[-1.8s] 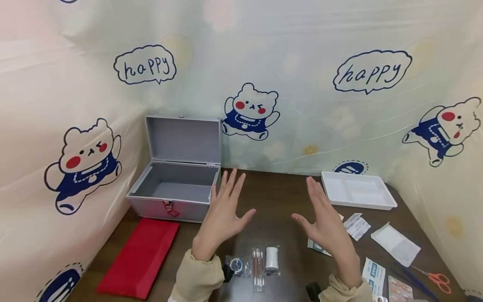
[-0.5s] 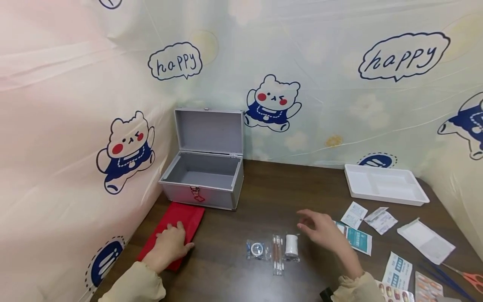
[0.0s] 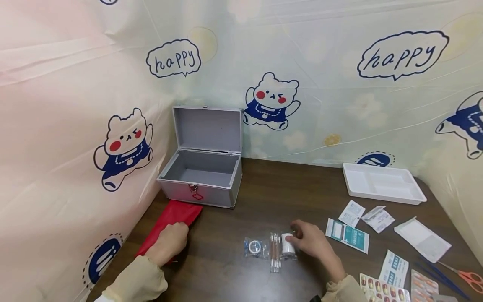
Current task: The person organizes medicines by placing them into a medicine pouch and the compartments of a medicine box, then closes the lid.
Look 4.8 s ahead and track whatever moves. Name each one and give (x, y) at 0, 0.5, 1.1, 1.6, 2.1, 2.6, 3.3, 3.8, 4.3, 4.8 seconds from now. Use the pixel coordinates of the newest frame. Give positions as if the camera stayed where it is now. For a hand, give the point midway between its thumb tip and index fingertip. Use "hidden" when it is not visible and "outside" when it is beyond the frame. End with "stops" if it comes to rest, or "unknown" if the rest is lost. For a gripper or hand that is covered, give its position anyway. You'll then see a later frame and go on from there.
red first aid pouch: (172, 225) (183, 222) (185, 227) (181, 227) (185, 228) (188, 229) (194, 232) (198, 232) (197, 234) (193, 235)
wrapped white gauze roll: (288, 244) (288, 245) (289, 247) (291, 246) (292, 243) (282, 234) (259, 226) (240, 222) (223, 213) (210, 212)
left hand: (174, 238) (174, 229) (178, 222) (169, 224) (176, 225) (182, 225) (186, 226) stops
right hand: (282, 233) (281, 238) (282, 239) (283, 237) (284, 233) (273, 226) (253, 219) (235, 212) (219, 205) (209, 205)

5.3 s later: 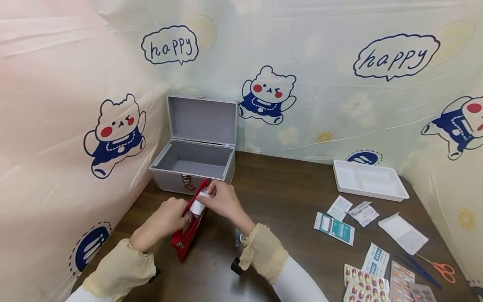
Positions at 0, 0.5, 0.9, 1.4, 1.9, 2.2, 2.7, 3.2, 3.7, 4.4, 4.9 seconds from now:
wrapped white gauze roll: (199, 204) (198, 212) (195, 212) (194, 220) stops
packet of cotton swabs: (264, 236) (264, 236) (264, 236) (264, 236) (264, 236) (264, 236) (264, 238) (259, 237) (259, 238) (260, 242) (248, 231)
right hand: (196, 198) (193, 204) (192, 201) (193, 220) (202, 207) (235, 207) (255, 234) (260, 229) (256, 234) (271, 243) (257, 224)

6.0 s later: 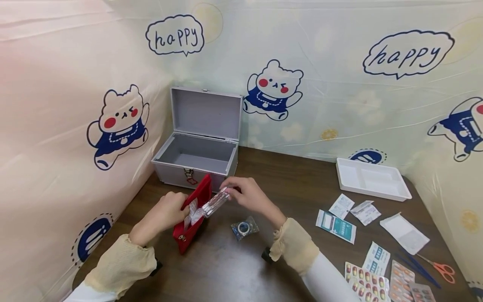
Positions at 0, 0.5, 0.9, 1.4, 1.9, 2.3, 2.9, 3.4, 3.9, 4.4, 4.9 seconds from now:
packet of cotton swabs: (215, 203) (205, 201) (201, 201) (195, 211) (193, 215) stops
wrapped medical tape roll: (244, 228) (244, 228) (244, 228) (244, 228) (244, 228) (244, 228) (244, 228) (245, 227) (245, 229) (242, 229) (236, 214)
right hand: (215, 191) (205, 187) (201, 187) (188, 199) (188, 212) (191, 210) (231, 214) (243, 228) (241, 228) (238, 226) (233, 214)

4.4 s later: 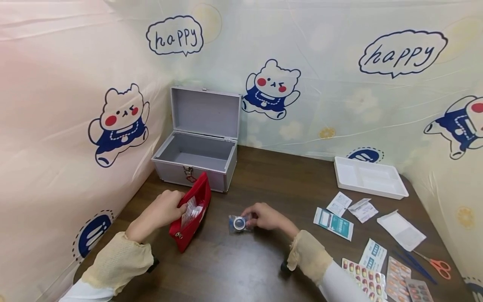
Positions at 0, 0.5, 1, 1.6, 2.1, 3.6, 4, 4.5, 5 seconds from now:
wrapped medical tape roll: (239, 223) (234, 208) (219, 196) (201, 191) (199, 193) (199, 200) stops
left hand: (180, 206) (180, 206) (180, 207) (179, 208) (177, 207) (179, 207) (176, 205) (164, 233) (165, 234)
right hand: (237, 223) (231, 211) (217, 197) (200, 189) (194, 191) (195, 193) (192, 195) (172, 245) (166, 242)

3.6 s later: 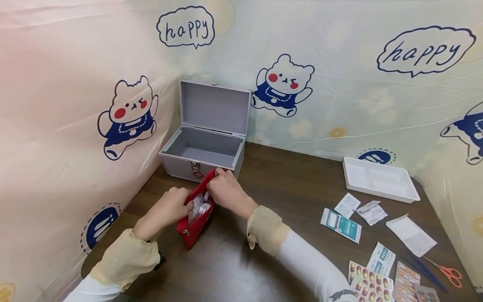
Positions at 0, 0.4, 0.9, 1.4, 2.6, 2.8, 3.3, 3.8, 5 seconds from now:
red first aid pouch: (197, 211) (194, 211) (193, 207) (197, 202) (193, 213) (191, 215) (190, 213) (188, 214) (199, 162)
left hand: (186, 203) (184, 201) (171, 229) (172, 230) (166, 228) (160, 229) (157, 230) (164, 234) (161, 157)
right hand: (203, 190) (199, 192) (179, 241) (173, 238) (193, 210) (204, 196) (211, 186) (202, 193) (222, 161)

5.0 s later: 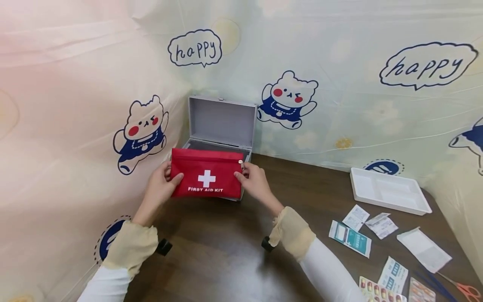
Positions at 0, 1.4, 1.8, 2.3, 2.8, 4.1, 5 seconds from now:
red first aid pouch: (207, 174) (215, 162) (215, 165) (214, 173) stops
white compartment tray: (389, 191) (389, 191) (389, 191) (389, 191) (389, 191) (392, 188) (328, 177)
left hand: (171, 169) (193, 146) (192, 152) (194, 159) (236, 149) (354, 184) (291, 173)
right hand: (229, 173) (231, 154) (227, 157) (227, 164) (246, 161) unknown

